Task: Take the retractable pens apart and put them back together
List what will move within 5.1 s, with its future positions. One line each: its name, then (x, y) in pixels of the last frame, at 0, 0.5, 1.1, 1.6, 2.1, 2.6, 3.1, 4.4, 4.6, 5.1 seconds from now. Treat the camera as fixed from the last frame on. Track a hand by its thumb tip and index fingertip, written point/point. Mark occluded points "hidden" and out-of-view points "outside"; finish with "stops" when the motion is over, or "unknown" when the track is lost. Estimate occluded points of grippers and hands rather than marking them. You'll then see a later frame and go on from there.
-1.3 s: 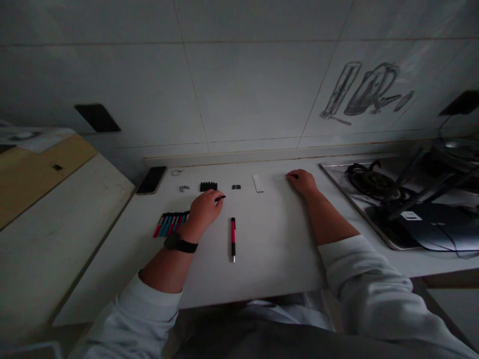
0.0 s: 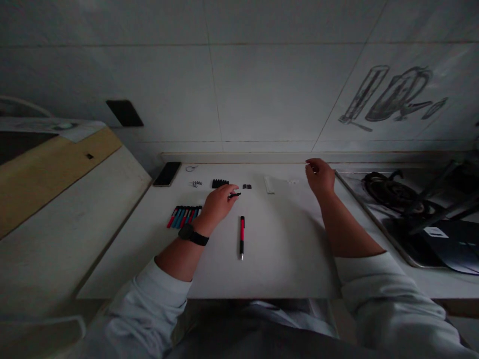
black pen grip section: (235, 195) (242, 200) (248, 196) (246, 195) (244, 195) (245, 195) (243, 198) (244, 197) (238, 193) (237, 191)
left hand: (235, 198)/(238, 190) (244, 203)/(247, 194) (240, 196)/(241, 201) (239, 194)/(238, 201) (238, 194)/(237, 202) (227, 184)/(226, 194) (191, 181)/(196, 182) (240, 212)/(245, 200) (236, 203)/(238, 194) (234, 192)/(236, 192)
right hand: (307, 167)/(305, 162) (247, 200)/(248, 204) (252, 191)/(255, 204) (251, 193)/(251, 201) (249, 196)/(249, 199) stops

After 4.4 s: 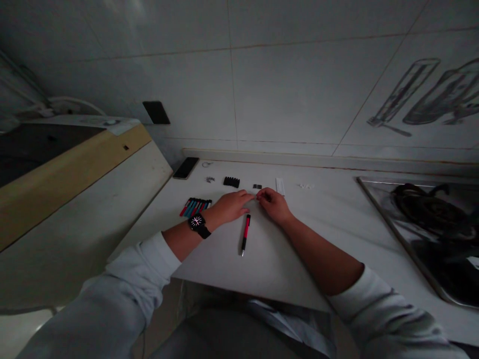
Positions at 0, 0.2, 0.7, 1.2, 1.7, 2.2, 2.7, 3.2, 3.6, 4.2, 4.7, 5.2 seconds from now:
red retractable pen (barrel): (245, 232) (245, 232) (245, 232) (245, 232) (245, 232) (245, 232) (245, 232) (245, 232) (256, 229) (253, 207) (252, 191) (255, 193)
black pen grip section: (253, 196) (248, 192) (248, 189) (240, 176) (243, 180) (242, 186) stops
left hand: (248, 210)/(254, 200) (246, 201)/(248, 193) (245, 190)/(247, 191) (240, 178)/(243, 177) (241, 178)/(243, 175) (239, 188)/(243, 187) (239, 189)/(246, 179) (241, 180)/(248, 173) (251, 199)/(255, 195) (253, 209)/(255, 208) (245, 192)/(247, 189) (245, 192)/(247, 192)
right hand: (260, 199)/(258, 197) (260, 198)/(258, 197) (259, 198)/(257, 197) (258, 198)/(257, 197) (259, 199)/(256, 197) (257, 199)/(255, 198) (258, 199)/(255, 198) (250, 214)/(245, 214) (247, 223)/(255, 219) (261, 213)/(258, 205) (266, 196)/(264, 200) (267, 196)/(265, 196)

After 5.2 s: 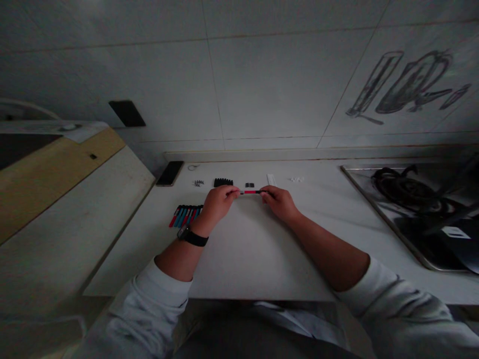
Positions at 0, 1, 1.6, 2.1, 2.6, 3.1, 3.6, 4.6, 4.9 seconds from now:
red retractable pen (barrel): (249, 192) (247, 196) (248, 198) (246, 196) (235, 195) (235, 197) (253, 223) stops
black pen grip section: hidden hidden hidden hidden (267, 198) (267, 198) (258, 199) (242, 202) (240, 202)
thin white ink refill: hidden hidden hidden hidden (254, 197) (254, 196) (258, 189) (260, 193) (270, 183)
left hand: (238, 192)/(240, 192) (239, 194)/(241, 193) (241, 196)/(242, 196) (238, 195)/(241, 193) (228, 191)/(232, 191) (229, 192)/(230, 191) (250, 213)/(249, 210) (248, 203)/(250, 203) (245, 203)/(247, 203)
right hand: (261, 194)/(258, 194) (258, 198)/(258, 198) (257, 201)/(256, 199) (258, 200)/(254, 199) (264, 199)/(261, 199) (263, 198)/(259, 198) (258, 193)/(260, 195) (259, 191)/(262, 193) (270, 182)/(270, 183)

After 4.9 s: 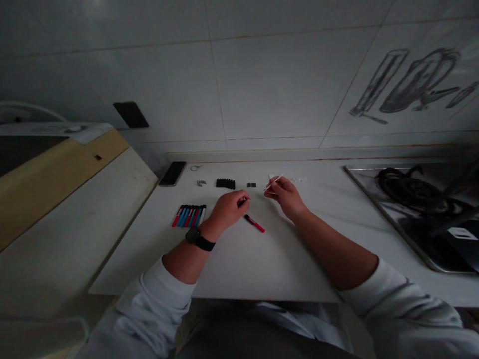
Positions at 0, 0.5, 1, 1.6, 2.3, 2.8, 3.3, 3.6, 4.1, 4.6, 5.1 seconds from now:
red retractable pen (barrel): (255, 223) (255, 223) (255, 223) (255, 223) (255, 223) (255, 223) (255, 223) (247, 229) (210, 218) (202, 218) (200, 220)
black pen grip section: (242, 202) (244, 204) (243, 204) (244, 199) (237, 195) (238, 196) (236, 193) (216, 182) (195, 174) (197, 173) (203, 175)
left hand: (247, 203)/(249, 203) (248, 204)/(250, 205) (249, 204)/(250, 204) (247, 200)/(249, 199) (242, 196)/(243, 194) (242, 196)/(243, 195) (240, 195)/(240, 193) (224, 180)/(226, 179) (204, 170)/(206, 170) (206, 169)/(208, 169) (211, 173)/(213, 172)
right hand: (272, 182)/(272, 183) (283, 182)/(282, 179) (282, 183)/(278, 181) (255, 194)/(255, 197) (260, 183)/(259, 183) (259, 183)/(259, 185) (251, 210)/(253, 204) (245, 219)/(242, 216) (214, 205)/(216, 205) (210, 205)/(210, 204) (211, 203)/(211, 203)

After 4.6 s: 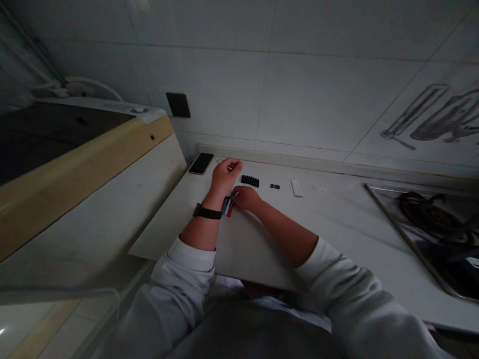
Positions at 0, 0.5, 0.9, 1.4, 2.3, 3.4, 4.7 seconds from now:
black pen grip section: (232, 167) (236, 168) (263, 192) (276, 196) (275, 196) (274, 200) (275, 201)
left hand: (241, 164)/(241, 164) (244, 168)/(245, 167) (268, 198)/(271, 188) (275, 199)/(274, 196) (271, 191)/(267, 199) (251, 176)/(249, 178) (241, 187)/(246, 183)
right hand: (234, 198)/(232, 197) (235, 196)/(235, 196) (279, 192)/(275, 198) (282, 193)/(282, 204) (280, 197)/(278, 201) (276, 202)/(277, 202) (276, 203)/(274, 201)

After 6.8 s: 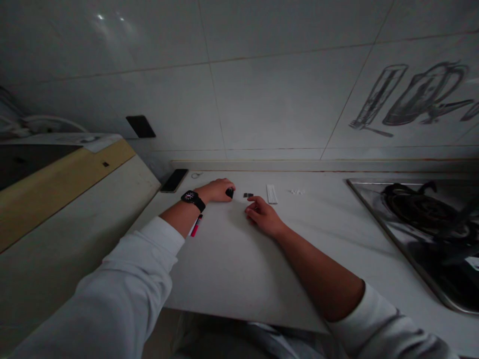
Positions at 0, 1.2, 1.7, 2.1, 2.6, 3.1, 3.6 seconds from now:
left hand: (229, 199)/(236, 192) (249, 202)/(245, 216) (245, 199)/(242, 211) (243, 197)/(241, 209) stops
right hand: (248, 211)/(247, 202) (254, 209)/(251, 211) stops

